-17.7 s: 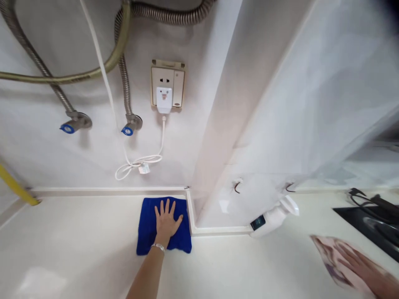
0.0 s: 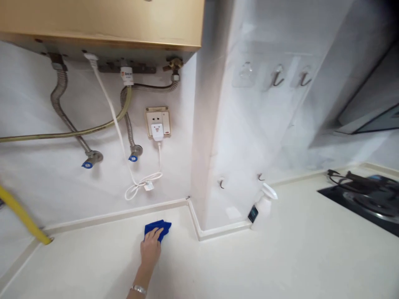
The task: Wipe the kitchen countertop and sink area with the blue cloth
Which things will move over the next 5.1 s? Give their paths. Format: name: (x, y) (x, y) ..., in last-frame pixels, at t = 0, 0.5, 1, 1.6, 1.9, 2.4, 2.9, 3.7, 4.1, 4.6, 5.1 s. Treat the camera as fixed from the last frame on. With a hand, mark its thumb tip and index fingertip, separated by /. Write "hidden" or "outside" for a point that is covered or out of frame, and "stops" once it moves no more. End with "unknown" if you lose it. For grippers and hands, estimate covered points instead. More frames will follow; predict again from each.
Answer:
blue cloth: (158, 230) outside outside outside (253, 296) (259, 298) outside outside outside (302, 277) (226, 257)
left hand: (153, 242)/(162, 229) outside (233, 297)/(232, 285) outside/(227, 286) outside outside/(225, 293) outside (253, 294)/(254, 288) (180, 288)/(170, 273) unknown

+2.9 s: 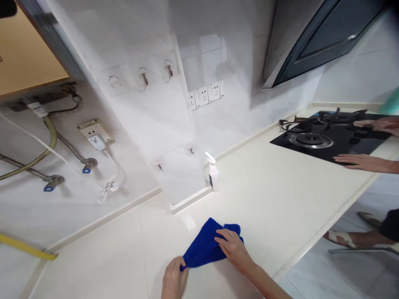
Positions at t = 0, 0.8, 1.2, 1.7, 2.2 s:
blue cloth: (209, 243) (210, 232) (216, 239) (244, 215) (193, 221)
left hand: (184, 268)/(186, 267) (187, 237)/(191, 233) (157, 253)/(151, 246) unknown
right hand: (223, 241)/(214, 239) (226, 210)/(218, 211) (201, 235)/(201, 220) (227, 210)/(231, 200) (179, 223)/(186, 208)

